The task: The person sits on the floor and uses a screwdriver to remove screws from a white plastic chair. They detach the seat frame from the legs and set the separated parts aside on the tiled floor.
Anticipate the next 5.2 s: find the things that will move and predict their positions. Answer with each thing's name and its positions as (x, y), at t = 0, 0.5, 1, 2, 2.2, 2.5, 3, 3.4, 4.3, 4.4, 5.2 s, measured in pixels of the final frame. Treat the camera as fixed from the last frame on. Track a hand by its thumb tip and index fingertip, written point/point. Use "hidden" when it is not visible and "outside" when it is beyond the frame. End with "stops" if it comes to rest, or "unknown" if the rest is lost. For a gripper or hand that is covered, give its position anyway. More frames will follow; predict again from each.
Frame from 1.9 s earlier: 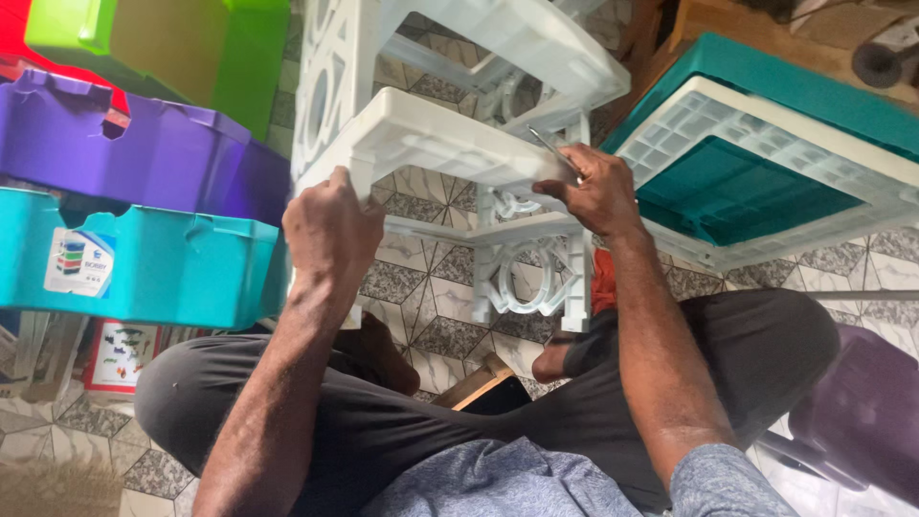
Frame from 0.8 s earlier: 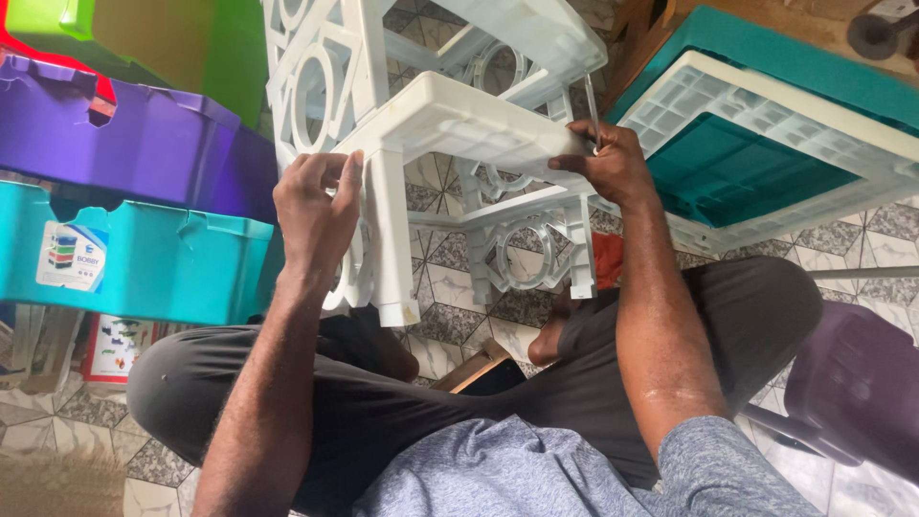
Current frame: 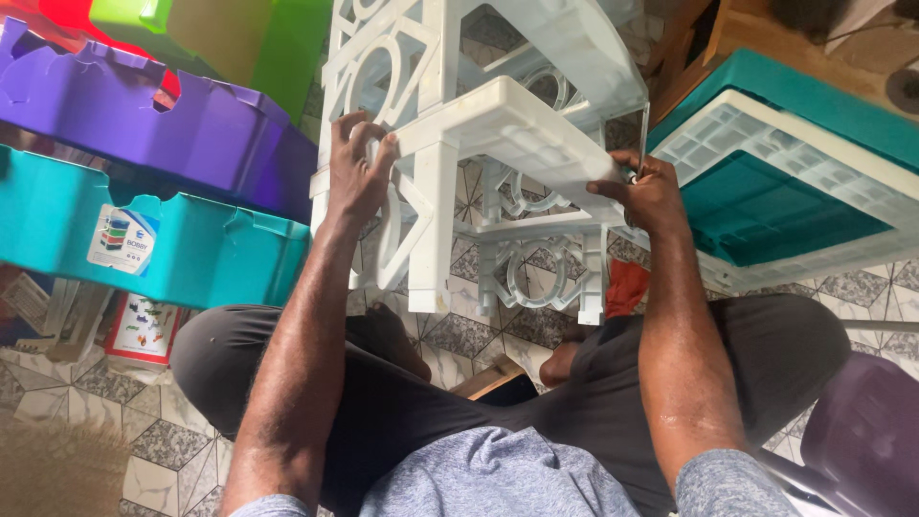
screwdriver: (640, 161) (639, 174) (635, 172) (670, 130) (642, 117) (582, 146) (575, 147) (578, 146) (580, 155) (573, 146) (588, 119)
white plastic frame tier with side panels: (467, 201) (446, 220) (443, 229) (469, 236) (472, 235) (476, 236) (473, 243) (474, 244) (465, 244) (463, 244) (479, 247)
white plastic multi-tier rack: (467, 57) (435, 61) (420, 66) (438, 71) (441, 71) (453, 69) (446, 71) (444, 70) (442, 73) (429, 75) (429, 88)
left hand: (391, 139)/(385, 140) (416, 151)/(394, 150) (459, 161)/(426, 149) (512, 171)/(481, 156) (503, 154)/(480, 132) (534, 138)/(506, 103) (547, 116)/(481, 113) (550, 104)/(483, 113) (540, 99)/(480, 106) (530, 112)/(473, 100) (335, 159)/(355, 186)
right hand: (589, 191)/(601, 161) (592, 197)/(601, 167) (591, 190)/(608, 166) (644, 138)/(639, 129) (621, 129)/(620, 122) (560, 149)/(571, 138) (553, 152)/(574, 152) (551, 151)/(577, 154) (552, 162)/(573, 159) (550, 158)/(567, 152) (575, 125)/(583, 128)

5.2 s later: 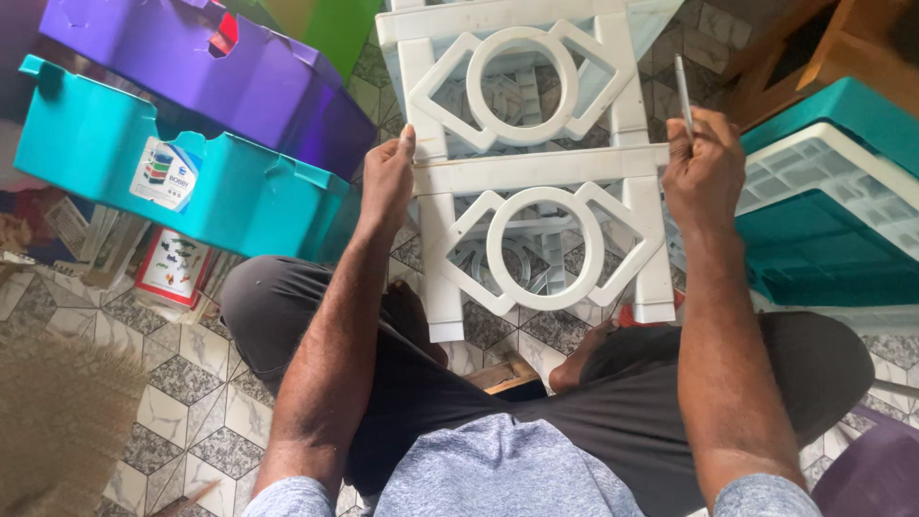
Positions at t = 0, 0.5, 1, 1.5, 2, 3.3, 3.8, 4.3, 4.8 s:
screwdriver: (688, 118) (496, 287) (514, 278) (540, 263) (486, 168) (495, 221) (506, 231) (594, 203) (648, 223)
white plastic frame tier with side panels: (543, 237) (545, 230) (568, 224) (597, 215) (597, 213) (608, 247) (629, 263) (610, 271) (596, 245)
white plastic multi-tier rack: (520, 65) (515, 67) (514, 63) (510, 68) (517, 61) (508, 65) (527, 82) (526, 104) (503, 138)
left hand: (408, 127)/(422, 158) (422, 124)/(433, 151) (437, 127)/(446, 157) (450, 138)/(465, 160) (439, 93)/(461, 133) (430, 87)/(447, 121) (440, 121)/(461, 162) (446, 139)/(399, 150) (522, 208)/(501, 198)
right hand: (673, 123)/(678, 127) (462, 315)/(478, 259) (493, 324)/(494, 262) (539, 270)/(530, 258) (472, 157)/(488, 160) (473, 201)/(493, 209) (489, 209)/(505, 214) (601, 196)/(603, 188) (640, 209)/(641, 211)

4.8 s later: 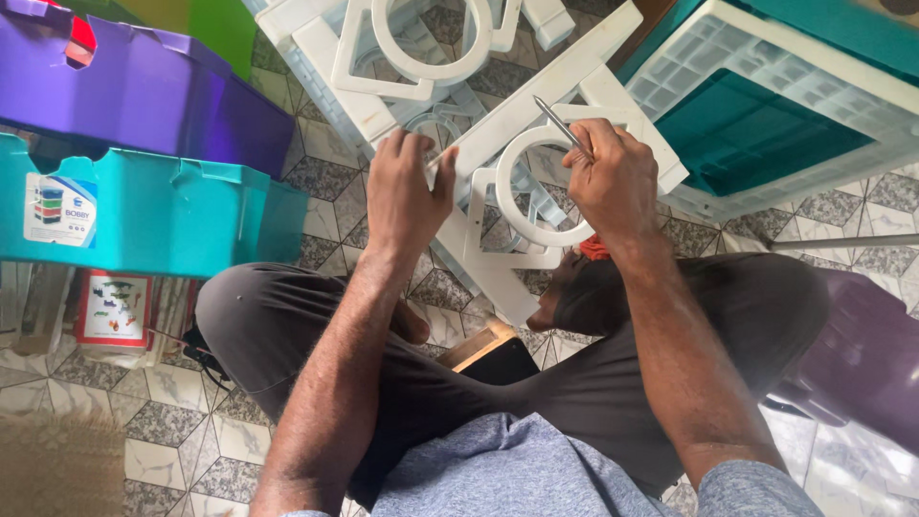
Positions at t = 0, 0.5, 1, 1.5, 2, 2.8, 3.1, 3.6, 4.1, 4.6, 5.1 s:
screwdriver: (582, 146) (594, 188) (573, 216) (570, 214) (549, 205) (528, 207) (550, 196) (556, 183) (535, 179) (566, 194) (549, 224)
white plastic frame tier with side panels: (534, 180) (527, 170) (537, 172) (558, 190) (568, 217) (547, 198) (541, 175) (536, 151) (492, 152) (509, 157) (514, 159)
left hand: (451, 153)/(428, 147) (449, 180)/(419, 145) (468, 211)/(435, 188) (495, 244)/(468, 226) (526, 283)/(503, 290) (437, 210)/(431, 206) (417, 176)/(400, 155) (455, 168)/(441, 140) (456, 174)/(453, 168) (464, 178)/(462, 171) (499, 195)/(508, 172)
right hand: (572, 132)/(573, 134) (579, 167)/(581, 163) (560, 201)/(569, 186) (554, 210)/(566, 191) (504, 210)/(555, 187) (509, 235)/(539, 159) (536, 237)/(534, 148) (557, 208)/(528, 132) (539, 195)/(493, 142) (531, 206)/(525, 168) (524, 230)/(533, 249)

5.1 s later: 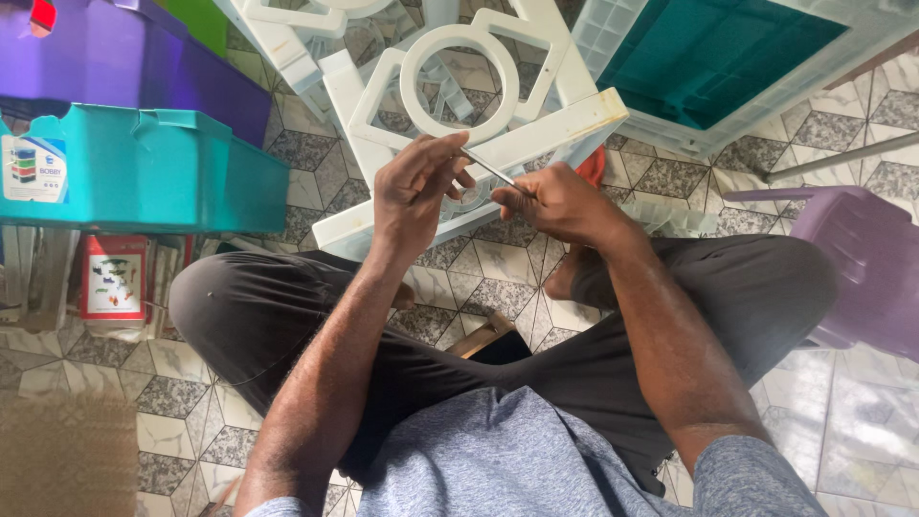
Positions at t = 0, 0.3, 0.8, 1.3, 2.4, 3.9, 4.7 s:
screwdriver: (520, 188) (531, 208) (582, 216) (599, 228) (561, 208) (524, 198) (519, 198)
white plastic frame tier with side panels: (462, 129) (462, 129) (462, 129) (455, 123) (453, 178) (498, 116) (517, 113)
left hand: (459, 165)/(464, 140) (457, 154)/(460, 148) (487, 168)/(489, 164) (506, 164)/(477, 113) (519, 167)/(467, 104) (501, 140)/(489, 55) (575, 61)/(555, 43)
right hand: (493, 198)/(509, 216) (518, 219)/(499, 203) (585, 229)/(554, 199) (590, 236)/(573, 217) (564, 220)/(547, 197) (528, 201)/(515, 193) (521, 198)/(513, 182)

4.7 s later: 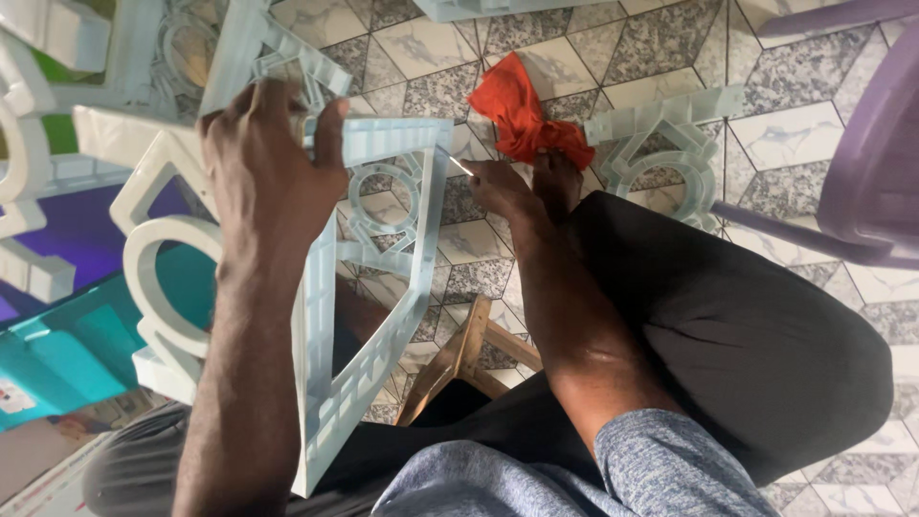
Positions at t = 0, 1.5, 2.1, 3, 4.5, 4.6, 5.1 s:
screwdriver: (471, 174) (445, 148) (442, 150) (431, 182) (450, 157) (450, 160) (443, 154)
left hand: (339, 105)/(297, 97) (350, 116)/(323, 116) (331, 120)/(310, 123) (317, 113)/(303, 112) (318, 103)/(294, 112) (320, 97)/(301, 102) (321, 113)/(303, 116)
right hand: (472, 175)/(456, 156) (463, 169)/(453, 160) (448, 165)/(446, 158) (428, 176)/(423, 160) (451, 166)/(439, 145) (453, 167)/(441, 146) (457, 173)/(442, 152)

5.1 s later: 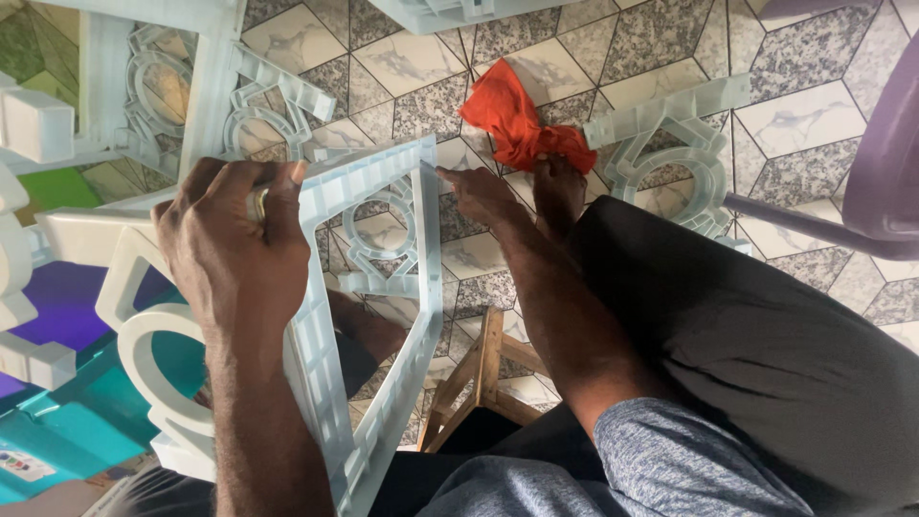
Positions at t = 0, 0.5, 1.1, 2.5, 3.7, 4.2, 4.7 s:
screwdriver: (439, 172) (444, 170) (427, 166) (422, 168) (460, 173) (449, 181) (458, 194)
white plastic frame tier with side panels: (299, 333) (308, 338) (303, 339) (272, 343) (347, 353) (340, 353) (337, 372)
left hand: (297, 174)/(279, 178) (330, 187)/(311, 191) (357, 188)/(329, 189) (457, 251)/(435, 235) (431, 219)/(419, 209) (444, 216)/(425, 205) (431, 211)/(425, 199)
right hand: (455, 190)/(439, 170) (469, 187)/(437, 163) (449, 180)/(426, 167) (452, 187)/(418, 166) (492, 185)/(450, 167) (478, 190)/(440, 171) (464, 194)/(474, 200)

